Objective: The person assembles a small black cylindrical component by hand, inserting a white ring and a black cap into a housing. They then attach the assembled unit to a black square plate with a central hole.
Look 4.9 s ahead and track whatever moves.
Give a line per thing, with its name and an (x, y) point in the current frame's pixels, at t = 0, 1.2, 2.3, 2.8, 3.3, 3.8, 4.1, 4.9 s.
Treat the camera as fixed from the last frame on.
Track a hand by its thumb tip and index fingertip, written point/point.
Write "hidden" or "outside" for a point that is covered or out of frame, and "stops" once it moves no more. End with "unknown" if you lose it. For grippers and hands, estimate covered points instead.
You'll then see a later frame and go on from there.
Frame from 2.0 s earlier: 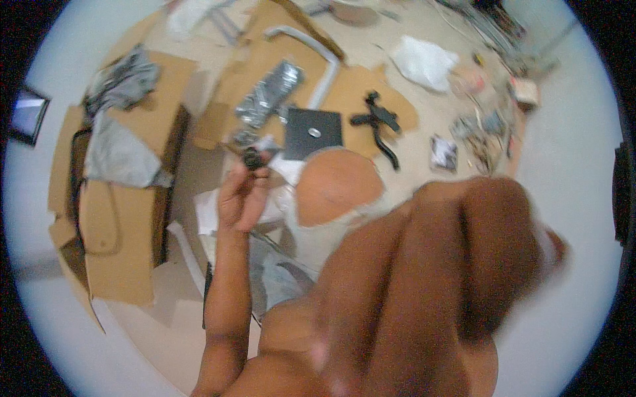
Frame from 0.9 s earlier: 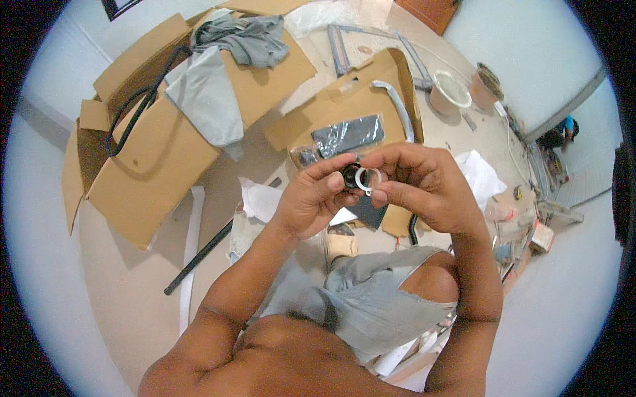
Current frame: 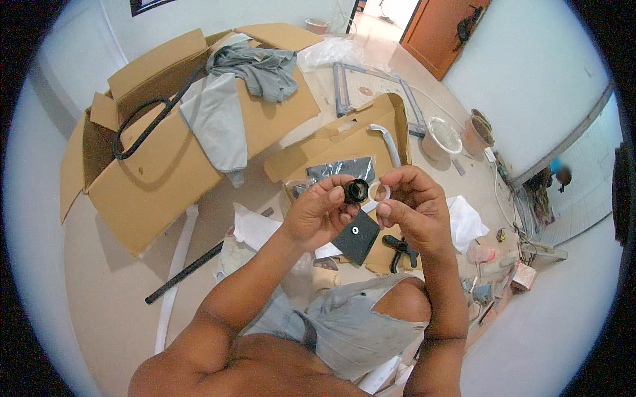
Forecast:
black ball joint connector: (356, 191) (360, 188) (357, 183) (352, 178) (351, 195) (356, 194) stops
white plastic ring: (379, 193) (369, 200) (377, 178) (373, 205) hidden hidden hidden (370, 186)
black threaded cap nut: (356, 191) (363, 191) (383, 174) (382, 177) (373, 183) (373, 184) (372, 186) (364, 191)
left hand: (331, 192)/(352, 180) (358, 201)/(359, 174) (362, 195)/(352, 173) (348, 185)/(353, 173) (362, 203)/(362, 186) (368, 206)/(359, 179) (370, 206)/(362, 176) (360, 207)/(360, 179)
right hand: (383, 208)/(383, 182) (375, 201)/(374, 188) (387, 184)/(380, 169) (400, 173)/(386, 175) (385, 181)/(374, 182) (383, 186)/(374, 186) (380, 191)/(374, 190) (378, 200)/(373, 187)

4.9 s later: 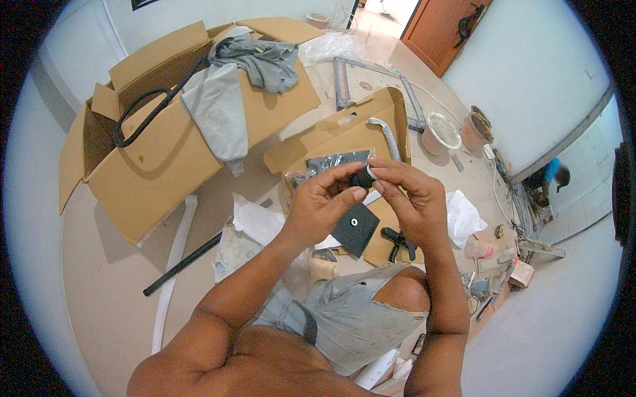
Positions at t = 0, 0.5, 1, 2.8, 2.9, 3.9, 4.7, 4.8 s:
black ball joint connector: (358, 180) (353, 183) (358, 182) (352, 196) (352, 196) (347, 187) (348, 195) (347, 193)
white plastic ring: (371, 173) (363, 183) (367, 178) (352, 198) (352, 198) hidden hidden hidden
black threaded cap nut: (365, 178) (357, 183) (361, 181) (354, 197) (354, 197) (357, 188) (363, 198) (363, 197)
left hand: (360, 193)/(361, 166) (349, 190)/(357, 169) (349, 186)/(360, 170) (344, 200)/(355, 181) (344, 199)/(355, 182) (342, 199)/(341, 178) (344, 205)/(348, 186) (344, 205)/(347, 186)
right hand: (379, 186)/(374, 173) (369, 198)/(366, 186) (375, 189)/(376, 183) (366, 189)/(362, 192) (366, 189)/(362, 191) (363, 201)/(362, 179) (363, 213)/(361, 186) (363, 212)/(361, 187)

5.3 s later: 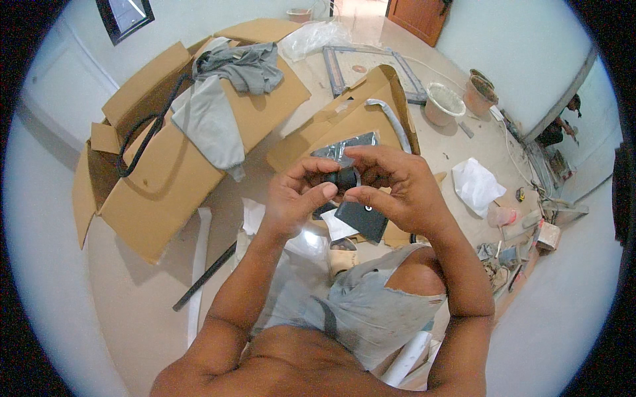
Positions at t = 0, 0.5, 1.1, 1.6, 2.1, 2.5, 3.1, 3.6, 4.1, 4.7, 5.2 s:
black ball joint connector: (332, 179) (334, 179) (346, 175) (343, 215) (353, 219) (352, 221) (350, 229) (350, 232) (347, 220) (353, 215) (359, 221)
white plastic ring: (357, 178) (349, 175) hidden hidden (361, 217) (356, 222) (353, 226) (351, 229) (346, 222) (352, 218) (358, 222)
black threaded cap nut: (348, 179) (343, 177) (365, 205) (372, 214) (399, 230) (399, 230) (399, 230) (399, 230) (396, 235) (379, 213) (376, 213)
left hand: (330, 189)/(332, 166) (320, 183)/(335, 163) (332, 172)/(342, 162) (337, 213)/(343, 214) (347, 216)/(349, 217) (349, 221)/(347, 220) (349, 227)/(349, 227) (346, 230)/(347, 229) (341, 215)/(345, 214) (346, 214)/(351, 213) (356, 222)/(357, 218)
right hand: (352, 194)/(350, 166) (349, 192)/(344, 161) (351, 172)/(342, 157) (370, 219)/(369, 213) (365, 222)/(363, 219) (359, 228)/(358, 224) (354, 232)/(356, 226) (355, 233)/(356, 220) (393, 243)/(399, 236) (376, 226)/(374, 216) (367, 230)/(371, 220)

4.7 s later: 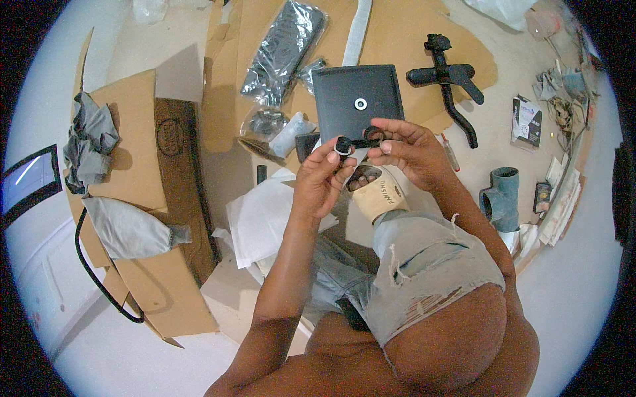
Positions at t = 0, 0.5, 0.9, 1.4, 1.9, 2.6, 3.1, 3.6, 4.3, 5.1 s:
black ball joint connector: (343, 145) (355, 154) (354, 159) (360, 155) (348, 146) (357, 153) (356, 164) (355, 167) (364, 181) (367, 180)
white plastic ring: (344, 150) (354, 157) (358, 159) (354, 156) (346, 151) (357, 154) hidden hidden (358, 182) (363, 181)
black threaded cap nut: (374, 136) (367, 148) (366, 156) (379, 155) (379, 146) (366, 154) (357, 162) (357, 164) (380, 180) (381, 180)
left hand: (331, 155)/(339, 140) (350, 162)/(350, 149) (357, 165)/(353, 149) (353, 164)/(352, 149) (340, 153)/(340, 139) (356, 159)/(352, 144) (340, 169)/(356, 150) (339, 168)/(357, 152) (351, 180)/(357, 176) (357, 179)/(355, 176)
right hand: (384, 147)/(374, 125) (373, 164)/(371, 142) (374, 170)/(368, 148) (385, 166)/(377, 143) (382, 159)/(382, 140) (373, 168)/(370, 146) (360, 182)/(360, 156) (359, 183)/(359, 159) (363, 199)/(366, 178) (365, 197)/(362, 176)

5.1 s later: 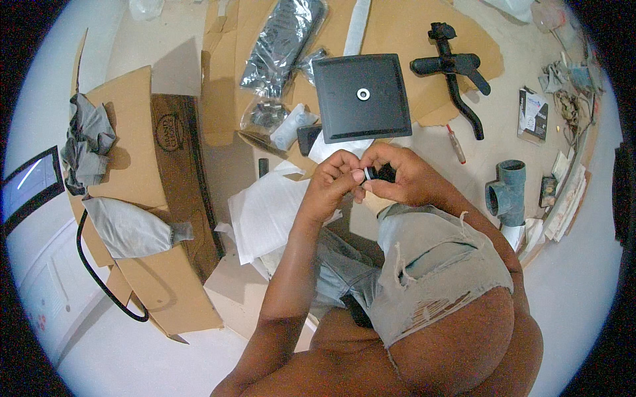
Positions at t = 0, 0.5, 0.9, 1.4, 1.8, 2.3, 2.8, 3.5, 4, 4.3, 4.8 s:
black ball joint connector: (371, 173) (361, 173) (347, 166) (339, 177) (338, 177) (334, 165) (330, 161) (333, 168) (339, 169) (339, 168) (338, 160)
white plastic ring: (367, 174) (367, 162) (358, 161) (354, 158) (362, 147) (362, 155) (358, 154) (357, 153) (360, 150) (361, 148) (363, 145)
black threaded cap nut: (386, 174) (388, 166) (378, 160) (370, 158) (368, 145) (365, 152) (362, 154) (359, 153) (364, 157) (366, 158) (363, 145)
left hand: (361, 172)/(359, 169) (354, 158)/(361, 161) (340, 152)/(351, 157) (338, 155)/(346, 161) (344, 152)/(349, 159) (352, 155)/(346, 163) (351, 153)/(349, 159) (355, 165)/(351, 159) (362, 165)/(361, 161) (357, 161)/(361, 159) (329, 153)/(347, 146)
right hand: (369, 190)/(366, 169) (367, 173)/(369, 165) (361, 177)/(358, 156) (356, 169)/(353, 150) (373, 159)/(363, 138) (369, 166)/(361, 143) (365, 168)/(355, 145) (367, 164)/(356, 146) (366, 159)/(365, 151) (368, 156)/(364, 148) (370, 160)/(362, 140)

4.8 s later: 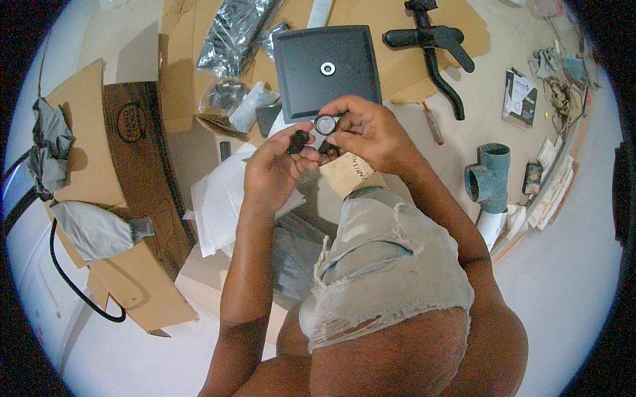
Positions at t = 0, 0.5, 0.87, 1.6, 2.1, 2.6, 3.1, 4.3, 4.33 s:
black ball joint connector: (297, 142) (283, 129) (311, 132) (314, 133) (292, 128) (291, 147) (314, 136) (306, 141) (306, 141)
black threaded cap nut: (325, 125) (322, 130) (323, 135) (323, 135) (321, 132) (325, 127) (324, 132) (320, 140) (321, 140)
left hand: (287, 135)/(307, 126) (284, 138)/(280, 115) (306, 144)/(301, 131) (307, 146)/(308, 135) (285, 138)/(285, 132) (289, 155)/(281, 139) (310, 151)/(307, 131) (305, 156)/(299, 133) (305, 156)/(299, 133)
right hand: (333, 141)/(324, 119) (330, 147)/(323, 123) (326, 154)/(319, 127) (326, 153)/(320, 127) (326, 149)/(319, 125) (330, 143)/(323, 118) (329, 149)/(319, 124) (327, 155)/(313, 130) (327, 154)/(313, 130)

